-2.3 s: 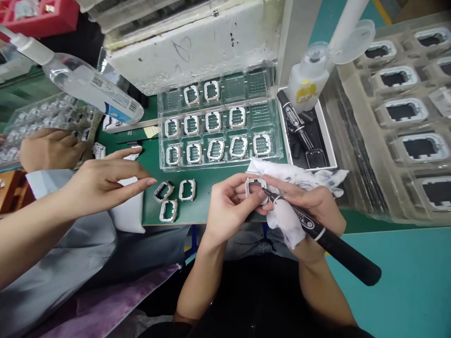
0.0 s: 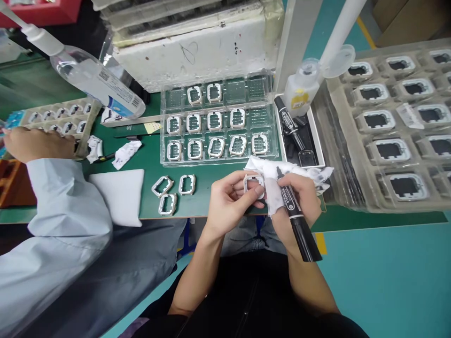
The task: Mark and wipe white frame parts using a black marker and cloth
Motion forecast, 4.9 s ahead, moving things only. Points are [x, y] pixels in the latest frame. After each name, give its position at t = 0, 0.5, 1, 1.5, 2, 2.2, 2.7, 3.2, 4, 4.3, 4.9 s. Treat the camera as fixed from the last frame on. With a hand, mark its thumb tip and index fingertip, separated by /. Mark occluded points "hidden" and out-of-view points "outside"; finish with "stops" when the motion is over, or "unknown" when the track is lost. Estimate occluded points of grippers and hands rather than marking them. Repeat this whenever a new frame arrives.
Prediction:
black marker: [297, 217] [288, 211] [284, 208] [284, 208] [305, 213] [302, 213] [303, 213] [296, 211] [315, 217] [318, 218] [318, 223]
stained white cloth: [273, 185] [269, 181] [269, 180] [270, 180] [278, 188] [277, 188] [278, 188] [278, 186] [285, 193] stops
white frame part: [254, 185] [254, 187] [254, 186] [255, 189] [253, 186] [253, 185] [249, 188] [251, 191] [266, 223] [270, 223] [259, 187]
left hand: [269, 188]/[260, 177] [269, 193]/[266, 182] [265, 189]/[267, 181] [266, 192]/[269, 183] [267, 188]/[261, 178] [267, 187]/[260, 176] [264, 189]/[255, 182] [263, 196]/[259, 191] [271, 223]/[284, 223] [274, 223]/[287, 224] [276, 187]/[268, 185]
right hand: [271, 181]/[275, 184] [267, 180]/[270, 181] [269, 181]/[268, 180] [269, 178]/[272, 179] [278, 187]/[288, 180] [275, 190]/[289, 179] [273, 189]/[296, 181] [282, 188]/[290, 178] [292, 197]/[315, 189] [291, 194]/[314, 189] [291, 188]/[311, 194]

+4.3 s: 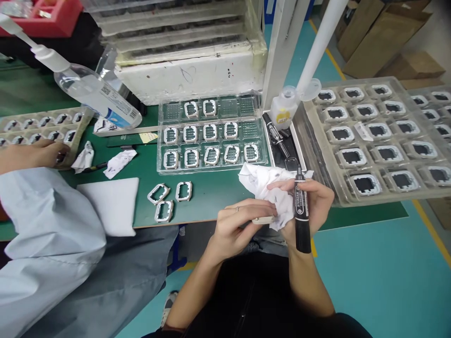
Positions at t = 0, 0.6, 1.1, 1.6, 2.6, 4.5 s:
black marker: [302, 211] [302, 216] [288, 215] [292, 212] [288, 209] hidden
white frame part: [263, 220] [252, 190] [253, 189] [254, 191] [252, 187] [216, 200]
left hand: [267, 221]/[277, 219] [267, 189]/[259, 188] [266, 189]/[261, 187] [262, 190]/[262, 190] [260, 189]/[260, 185] [233, 202]/[219, 175]
right hand: [279, 194]/[297, 188] [279, 189]/[295, 193] [260, 194]/[276, 188] [271, 187]/[283, 185] [259, 192]/[273, 182] unknown

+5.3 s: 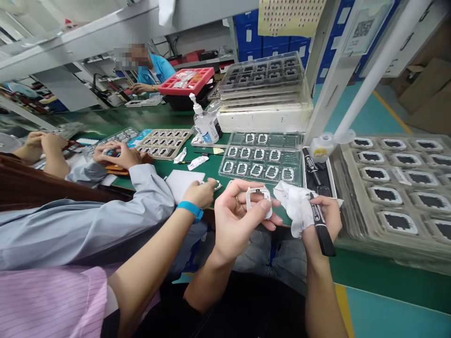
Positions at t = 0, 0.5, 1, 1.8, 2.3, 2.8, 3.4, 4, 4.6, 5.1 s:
white frame part: [259, 202] [261, 202] [268, 202] [276, 193] [280, 193] [283, 195] [282, 194] [285, 192] [283, 192] [285, 201]
left hand: [273, 197]/[262, 191] [277, 197]/[263, 192] [281, 198]/[271, 192] [287, 196]/[279, 189] [293, 192]/[284, 188] [297, 193]/[285, 190] [295, 191]/[282, 191] [296, 194]/[289, 189] [294, 192]/[285, 190] [292, 204]/[292, 198]

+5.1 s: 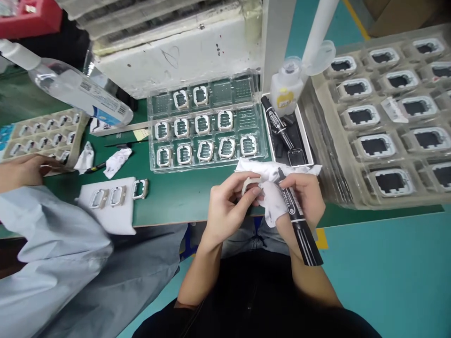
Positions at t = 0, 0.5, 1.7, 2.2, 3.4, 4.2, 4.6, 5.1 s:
black marker: [299, 220] [291, 216] [309, 219] [311, 226] [309, 226] [309, 225] [308, 225] [311, 227]
white frame part: [252, 187] [252, 187] [245, 186] [245, 185] hidden [247, 113] stops
white frame part: [181, 99] [181, 99] [181, 99] [181, 99] [181, 99] [185, 96] [185, 99] [244, 180]
left hand: [261, 189]/[260, 179] [257, 190]/[265, 180] [258, 183]/[249, 173] [255, 180]/[245, 175] [246, 103]/[242, 104] [189, 99]/[175, 87] [188, 101]/[179, 89] [248, 186]/[243, 166]
right hand: [266, 186]/[278, 189] [259, 186]/[270, 187] [277, 186]/[284, 187] [279, 189]/[285, 189] [282, 190]/[287, 191] [280, 191]/[285, 191] [277, 191]/[284, 192] [280, 192]/[288, 194]

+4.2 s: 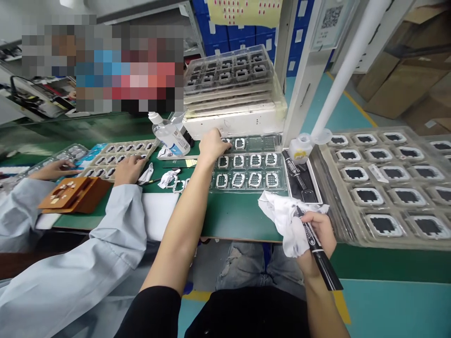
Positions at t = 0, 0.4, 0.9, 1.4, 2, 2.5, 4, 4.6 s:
black marker: [319, 252] [318, 252] [320, 252] [309, 242] [299, 238] [301, 242] [286, 249] [290, 248]
stained white cloth: [290, 223] [289, 223] [293, 224] [290, 226] [283, 222] [283, 224] [273, 230] [273, 231]
white frame part: [226, 144] [226, 146] [269, 207] [262, 208] [262, 208] stops
left hand: [229, 146]/[220, 137] [228, 147]/[223, 139] [271, 211]/[268, 197] [275, 209]/[269, 201] [274, 205]/[267, 203] [270, 208]/[266, 206] [267, 213]/[268, 207] [268, 215]/[267, 207]
right hand: [295, 220]/[298, 221] [292, 219]/[297, 222] [295, 220]/[300, 223] [291, 223]/[289, 217] [281, 223]/[288, 217] [278, 224]/[277, 220] [273, 223]/[268, 229] [273, 222]/[270, 223]

